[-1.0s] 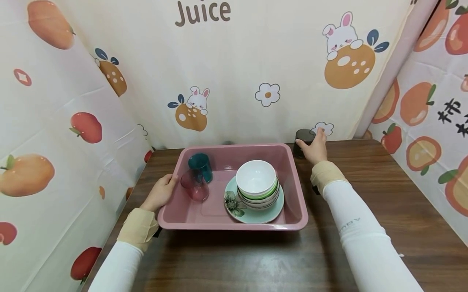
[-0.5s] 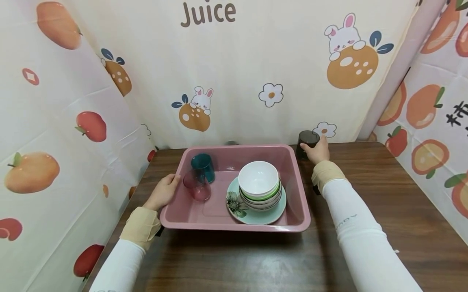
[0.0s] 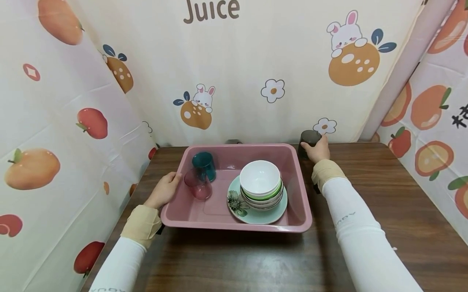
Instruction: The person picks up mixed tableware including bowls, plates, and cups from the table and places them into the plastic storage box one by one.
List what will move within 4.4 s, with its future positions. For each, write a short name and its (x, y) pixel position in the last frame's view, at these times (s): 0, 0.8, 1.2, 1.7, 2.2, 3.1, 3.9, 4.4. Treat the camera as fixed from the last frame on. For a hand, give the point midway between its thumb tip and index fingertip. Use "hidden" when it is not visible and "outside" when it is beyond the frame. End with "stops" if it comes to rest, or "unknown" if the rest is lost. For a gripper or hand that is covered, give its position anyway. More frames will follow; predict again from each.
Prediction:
dark gray translucent cup: (309, 144) (314, 140) (315, 136) (307, 138) (300, 141) (270, 155) (249, 173) (246, 176)
left hand: (180, 175) (181, 174) (181, 175) (182, 175) (172, 158) (228, 155) (248, 163) (248, 166)
right hand: (316, 137) (319, 132) (320, 126) (310, 128) (302, 131) (273, 146) (250, 167) (246, 170)

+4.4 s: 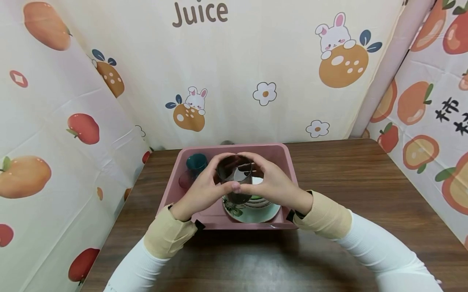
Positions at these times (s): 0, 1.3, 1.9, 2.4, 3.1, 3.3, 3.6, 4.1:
dark gray translucent cup: (235, 178) (200, 181) (194, 194) (192, 199) (191, 203) (191, 204) (191, 206) hidden
left hand: (237, 169) (204, 172) (197, 185) (196, 195) (192, 202) (191, 204) (190, 208) unknown
right hand: (236, 172) (295, 149) (297, 161) (291, 168) stops

